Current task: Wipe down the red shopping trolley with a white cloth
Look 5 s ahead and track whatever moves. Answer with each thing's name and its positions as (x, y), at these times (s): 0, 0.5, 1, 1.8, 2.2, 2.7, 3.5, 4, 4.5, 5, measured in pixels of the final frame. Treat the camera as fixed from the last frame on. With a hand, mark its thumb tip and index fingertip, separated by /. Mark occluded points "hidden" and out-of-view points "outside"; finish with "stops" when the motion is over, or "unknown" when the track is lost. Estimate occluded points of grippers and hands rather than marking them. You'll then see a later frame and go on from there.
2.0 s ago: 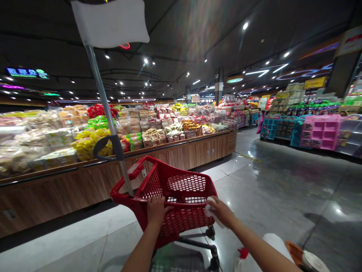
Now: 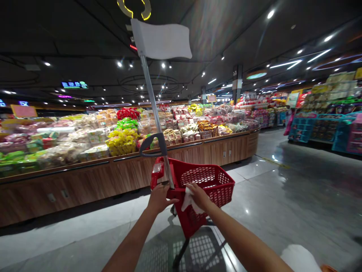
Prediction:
red shopping trolley: (193, 193) (195, 189) (189, 188) (172, 191) (182, 192) (202, 189) (203, 187) (196, 186) (199, 186) (200, 186)
white cloth: (190, 201) (184, 200) (188, 197) (174, 199) (205, 191) (218, 182) (212, 180) (208, 178) (201, 179) (207, 178)
left hand: (178, 199)/(172, 186) (169, 181)/(168, 180) (176, 182)/(169, 175) (155, 182)/(158, 179) (177, 184)/(176, 179) (198, 189)/(192, 177) (203, 186)/(195, 177) (197, 192)/(190, 176) (193, 185)/(191, 179) (200, 189)/(192, 178)
right hand: (193, 195)/(184, 186) (188, 197)/(180, 183) (191, 192)/(185, 179) (175, 192)/(170, 187) (195, 182)/(196, 181) (204, 173)/(203, 173) unknown

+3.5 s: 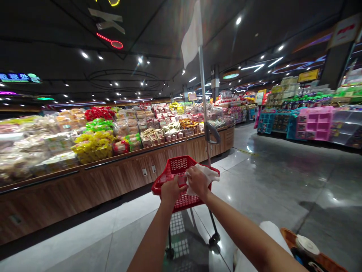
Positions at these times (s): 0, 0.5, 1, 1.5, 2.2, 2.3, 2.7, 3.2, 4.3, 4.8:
red shopping trolley: (184, 185) (178, 186) (181, 185) (182, 184) (181, 185) (181, 186) (180, 188) (176, 186) (167, 191) (169, 188)
white cloth: (192, 177) (189, 176) (182, 178) (188, 176) (178, 178) (183, 179) (185, 174) (197, 170) (191, 169) (189, 170)
left hand: (185, 185)/(176, 177) (179, 191)/(172, 176) (175, 185)/(173, 179) (182, 188)/(174, 178) (168, 182)/(168, 185) (166, 182)/(166, 187) (169, 183)/(169, 187) (166, 181)/(166, 183) (184, 186)/(182, 186) (177, 186)/(177, 187)

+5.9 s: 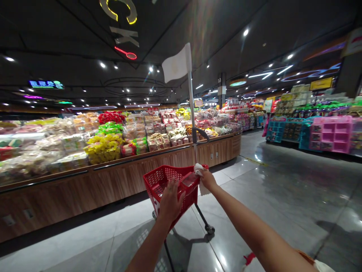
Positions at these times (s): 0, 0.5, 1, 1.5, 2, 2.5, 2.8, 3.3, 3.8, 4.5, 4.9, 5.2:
red shopping trolley: (173, 193) (173, 193) (174, 195) (178, 198) (184, 197) (189, 192) (190, 192) (193, 194) (194, 188) (191, 186) (187, 186) (183, 189)
white cloth: (200, 173) (181, 190) (203, 175) (208, 184) (208, 182) (208, 185) (194, 202) (199, 198) (191, 208) (194, 219) stops
left hand: (182, 189)/(179, 179) (170, 184)/(167, 177) (185, 177)/(180, 169) (174, 199)/(177, 193) (172, 208)/(173, 199) (178, 211)/(180, 202) (182, 213)/(183, 202) (170, 226)/(170, 218) (182, 221)/(178, 215) (181, 222)/(180, 205) (181, 226)/(185, 211) (176, 229)/(183, 213)
right hand: (201, 174)/(196, 170) (186, 191)/(179, 187) (205, 183)/(197, 178) (208, 188)/(202, 183) (210, 187)/(202, 182) (209, 188)/(203, 185) (194, 200)/(189, 198) (199, 202)/(193, 198) (190, 206)/(185, 204) (195, 211)/(190, 204) (188, 215)/(185, 208) (191, 219)/(190, 210)

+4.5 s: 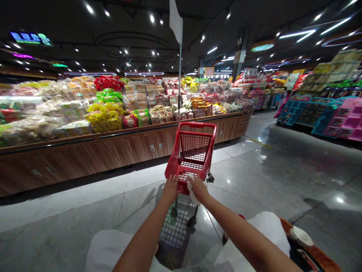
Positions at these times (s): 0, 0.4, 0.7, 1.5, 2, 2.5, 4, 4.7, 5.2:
red shopping trolley: (191, 160) (187, 160) (183, 163) (179, 163) (180, 161) (184, 166) (179, 169) (176, 170) (175, 170)
white cloth: (191, 189) (191, 186) (190, 189) (177, 194) (180, 191) hidden (192, 183) (183, 180) (126, 166)
left hand: (178, 190)/(179, 176) (179, 193)/(184, 181) (174, 195)/(181, 183) (184, 191)/(184, 188) (184, 192)/(187, 185) unknown
right hand: (193, 183)/(188, 176) (186, 185)/(183, 179) (189, 188)/(188, 181) (193, 191)/(189, 186) (190, 196)/(185, 185) (204, 197)/(198, 191) (199, 180)/(199, 181) (197, 180)/(196, 182) (198, 174)/(197, 177)

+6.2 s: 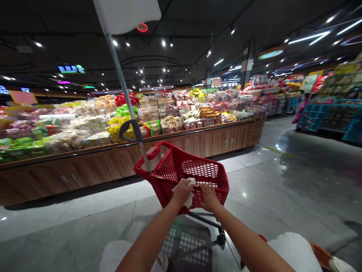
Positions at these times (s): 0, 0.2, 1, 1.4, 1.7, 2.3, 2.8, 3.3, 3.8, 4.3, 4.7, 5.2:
red shopping trolley: (184, 178) (183, 180) (183, 182) (180, 181) (182, 182) (183, 179) (190, 183) (199, 176) (202, 168) (200, 170) (199, 171) (194, 173)
white cloth: (188, 192) (170, 189) (167, 192) (178, 195) (156, 182) (143, 187) (158, 181) (181, 170) (199, 172) (186, 174) (193, 173) (200, 184)
left hand: (189, 188)/(193, 184) (173, 184)/(175, 178) (176, 185)/(173, 184) (182, 187)/(184, 188) (153, 186)/(161, 184) (148, 178)/(153, 175) (157, 173)/(163, 172) (190, 174)/(194, 167) (206, 167)/(208, 162) (188, 168)/(189, 163) (192, 161)/(191, 163) (202, 168)/(201, 167)
right hand: (200, 199)/(199, 185) (203, 198)/(200, 185) (199, 205)/(198, 187) (201, 200)/(199, 186) (205, 192)/(202, 179) (156, 174)/(155, 161) (175, 167)/(177, 172) (209, 161)/(210, 158) (211, 168)/(209, 165) (207, 169)/(205, 166) (209, 170)/(208, 171) (207, 169)/(208, 172)

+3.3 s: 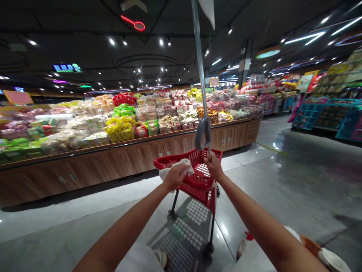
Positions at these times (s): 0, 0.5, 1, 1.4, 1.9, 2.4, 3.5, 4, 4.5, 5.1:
red shopping trolley: (195, 175) (198, 168) (196, 170) (195, 171) (191, 173) (189, 172) (194, 170) (197, 171) (197, 175) (196, 174)
white cloth: (178, 170) (196, 171) (183, 173) (190, 173) (196, 183) (192, 178) (174, 181) (193, 189) (194, 176) (202, 173)
left hand: (186, 174)/(190, 167) (202, 167)/(204, 162) (185, 168)/(186, 163) (189, 161)/(188, 163) (198, 168)/(197, 167) (195, 174)/(197, 170) (174, 171)/(177, 171) (194, 180)/(200, 175) (186, 164)/(187, 163) (208, 178)/(211, 171)
right hand: (204, 161)/(205, 158) (207, 167)/(205, 165) (203, 169)/(201, 166) (205, 169)/(204, 170) (203, 169)/(204, 172) (203, 169)/(202, 171) (212, 161)/(210, 162) (211, 167)/(209, 177) (208, 176)/(212, 182) (213, 173)/(217, 179)

